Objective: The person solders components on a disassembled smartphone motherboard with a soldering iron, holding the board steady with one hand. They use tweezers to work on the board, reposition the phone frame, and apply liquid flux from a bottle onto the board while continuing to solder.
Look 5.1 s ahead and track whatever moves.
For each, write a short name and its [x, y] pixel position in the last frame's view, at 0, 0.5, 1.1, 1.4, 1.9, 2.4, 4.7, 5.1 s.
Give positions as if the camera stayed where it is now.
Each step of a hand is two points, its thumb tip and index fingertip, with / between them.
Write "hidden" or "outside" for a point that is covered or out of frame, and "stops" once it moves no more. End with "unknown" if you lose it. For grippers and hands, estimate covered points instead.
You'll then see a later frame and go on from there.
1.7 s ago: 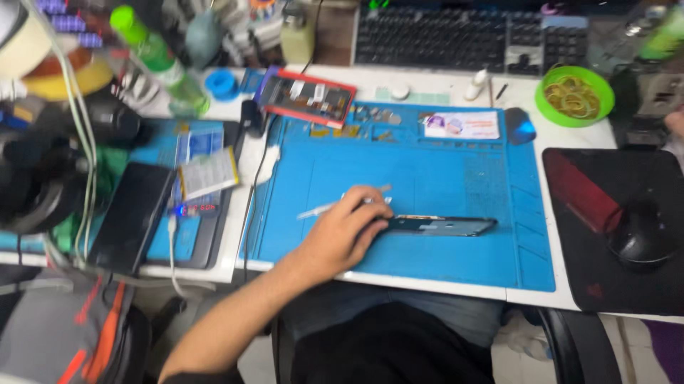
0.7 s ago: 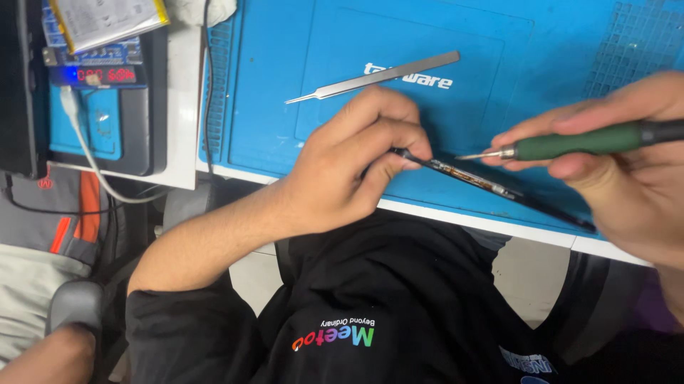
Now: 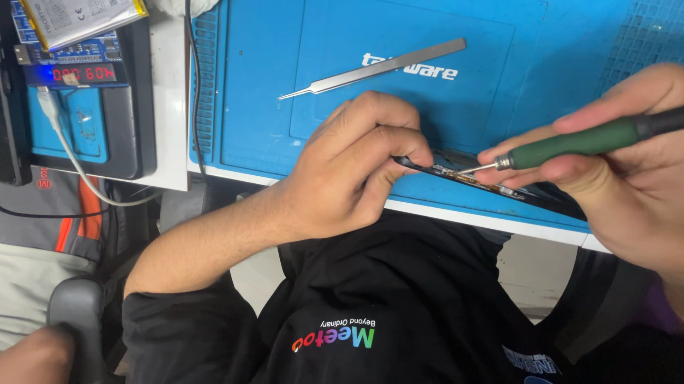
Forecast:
disassembled smartphone frame: [489, 185] [495, 188] [493, 191] [494, 191] [491, 188] [492, 188] [459, 165] [477, 155]
green-handled soldering iron: [598, 139] [610, 146] [594, 140] [588, 138] [585, 137] [583, 136] hidden hidden
left hand: [416, 164]/[422, 155] [413, 164]/[421, 159] [413, 164]/[421, 159] [410, 165]/[420, 160] [409, 163]/[417, 158] [405, 162]/[417, 158] [375, 142]/[375, 138] [374, 161]/[398, 160]
right hand: [554, 161]/[513, 157] [575, 157]/[555, 138] [556, 151]/[561, 119] [549, 152]/[558, 118] [541, 157]/[554, 127] [540, 156]/[550, 123] unknown

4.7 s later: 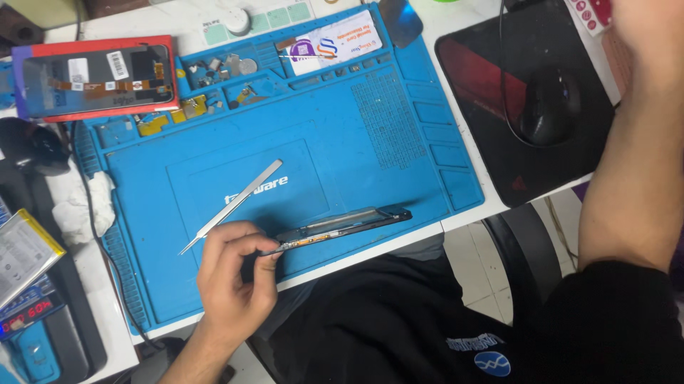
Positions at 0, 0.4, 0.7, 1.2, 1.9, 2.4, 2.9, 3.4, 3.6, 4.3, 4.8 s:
disassembled smartphone frame: [338, 227] [347, 214] [353, 210] [352, 207] [351, 200] [353, 199] [343, 207] stops
green-handled soldering iron: hidden hidden hidden [395, 157] [409, 160] [415, 135] [360, 158] [386, 162] [390, 168] [385, 168] [384, 167]
left hand: [272, 244]/[268, 242] [283, 257]/[292, 248] [294, 270]/[299, 261] [225, 6]/outside [278, 143]/[273, 108] [300, 229]/[299, 214] [290, 233]/[291, 224] [298, 239]/[298, 228] stops

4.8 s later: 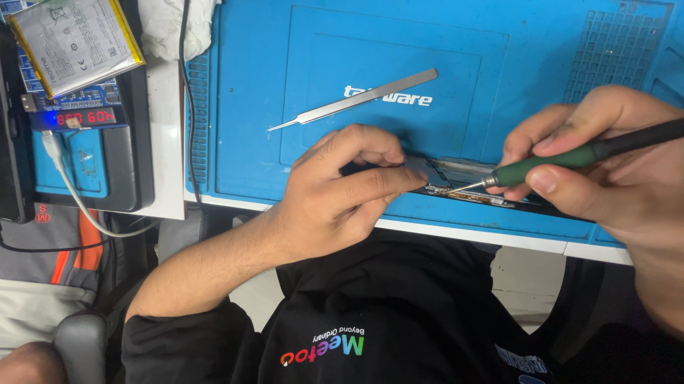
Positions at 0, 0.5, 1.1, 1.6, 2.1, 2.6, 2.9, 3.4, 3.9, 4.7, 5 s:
green-handled soldering iron: [566, 160] [568, 167] [574, 188] [575, 188] [576, 193] [569, 210] [570, 211] [575, 200] [576, 204] [567, 218] [567, 226]
right hand: [535, 167]/[546, 146] [534, 181]/[548, 158] [530, 197]/[543, 166] [531, 196]/[547, 168] [534, 202]/[538, 177] [526, 218]/[512, 187] [521, 220]/[542, 183] [528, 210]/[548, 176] [525, 214]/[549, 180] [513, 225]/[544, 189] [506, 224]/[544, 197]

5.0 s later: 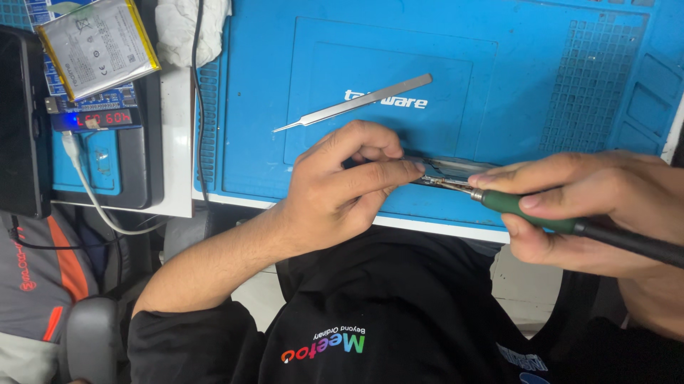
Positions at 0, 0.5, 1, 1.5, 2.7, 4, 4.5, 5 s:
green-handled soldering iron: [554, 218] [560, 175] [560, 180] [559, 189] [563, 176] [587, 162] [567, 147] [561, 145]
right hand: [498, 218]/[532, 190] [520, 189]/[536, 163] [519, 193]/[531, 166] [518, 203]/[531, 168] [523, 190]/[534, 163] [558, 176]/[565, 142] [542, 157]/[566, 124] [540, 156]/[565, 121]

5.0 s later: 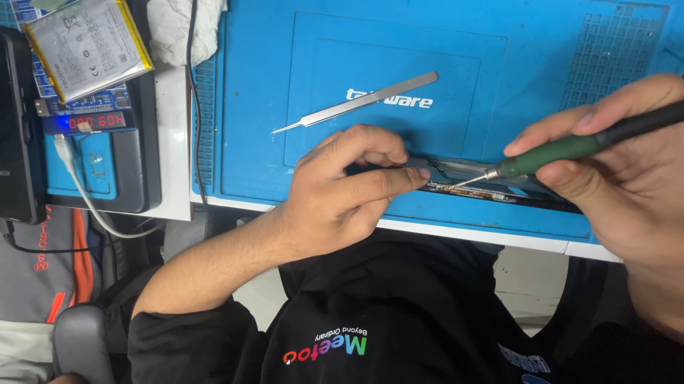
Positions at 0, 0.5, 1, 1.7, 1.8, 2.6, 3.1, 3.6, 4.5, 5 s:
green-handled soldering iron: [572, 147] [569, 144] [564, 145] [565, 145] [565, 144] [563, 144] [578, 161] [576, 166] [575, 192] [574, 192]
right hand: [549, 158]/[577, 122] [542, 157]/[575, 116] [537, 155]/[572, 111] [538, 159]/[577, 113] [538, 159]/[578, 113] [539, 162]/[574, 112] [547, 178]/[562, 142] [535, 172]/[567, 143] [525, 191]/[566, 165] [524, 194]/[544, 182]

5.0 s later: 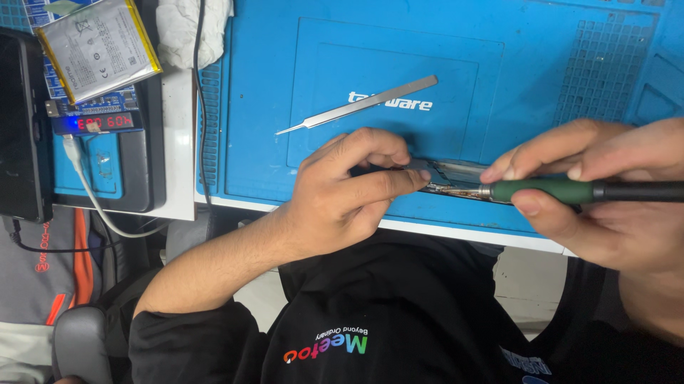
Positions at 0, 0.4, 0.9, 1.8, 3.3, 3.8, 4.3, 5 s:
green-handled soldering iron: [569, 192] [565, 205] [559, 220] [560, 215] [572, 220] [568, 217] [568, 223] [561, 232]
right hand: [520, 194]/[540, 183] [515, 210]/[549, 173] [555, 205]/[515, 205] [543, 215]/[514, 207] [525, 232]/[505, 194] [512, 220]/[501, 189] [519, 226]/[504, 195] [512, 227]/[512, 193]

